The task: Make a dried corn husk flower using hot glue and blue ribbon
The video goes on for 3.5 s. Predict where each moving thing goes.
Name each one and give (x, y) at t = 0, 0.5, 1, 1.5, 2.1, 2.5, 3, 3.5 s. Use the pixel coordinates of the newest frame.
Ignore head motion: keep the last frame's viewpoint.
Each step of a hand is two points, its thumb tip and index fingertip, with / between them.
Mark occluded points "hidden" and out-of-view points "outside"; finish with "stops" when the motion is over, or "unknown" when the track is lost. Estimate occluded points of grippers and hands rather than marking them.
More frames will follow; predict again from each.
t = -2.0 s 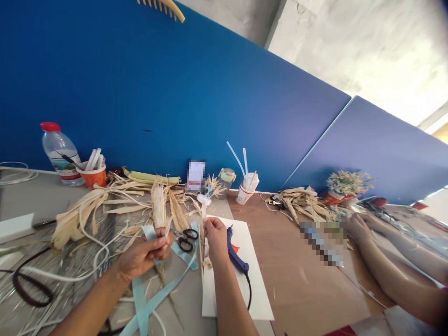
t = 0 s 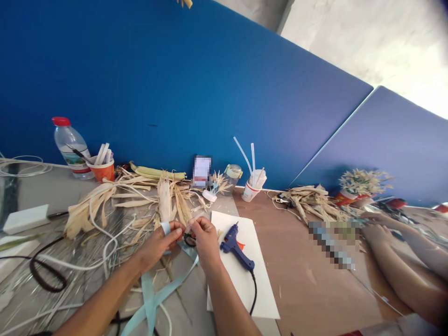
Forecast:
left hand: (183, 228)/(185, 234) (185, 230)/(180, 238) (184, 230)/(178, 239) (186, 231)/(183, 241) (189, 237)/(187, 241) (184, 228)/(180, 237) (186, 231)/(186, 231) (183, 228)/(182, 227)
right hand: (191, 220)/(194, 230) (188, 222)/(188, 231) (189, 221)/(192, 232) (181, 230)/(180, 232) (183, 227)/(184, 238) (196, 217)/(196, 224) (194, 219)/(196, 229) (195, 218)/(197, 228)

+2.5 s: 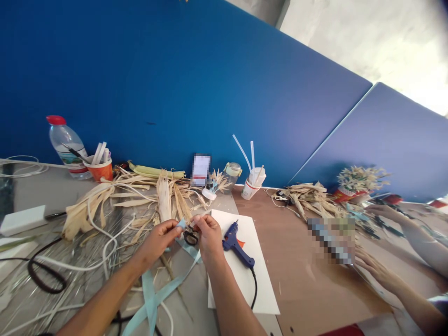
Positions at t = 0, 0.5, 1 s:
left hand: (183, 227)/(179, 236) (186, 230)/(186, 229) (183, 227)/(182, 226)

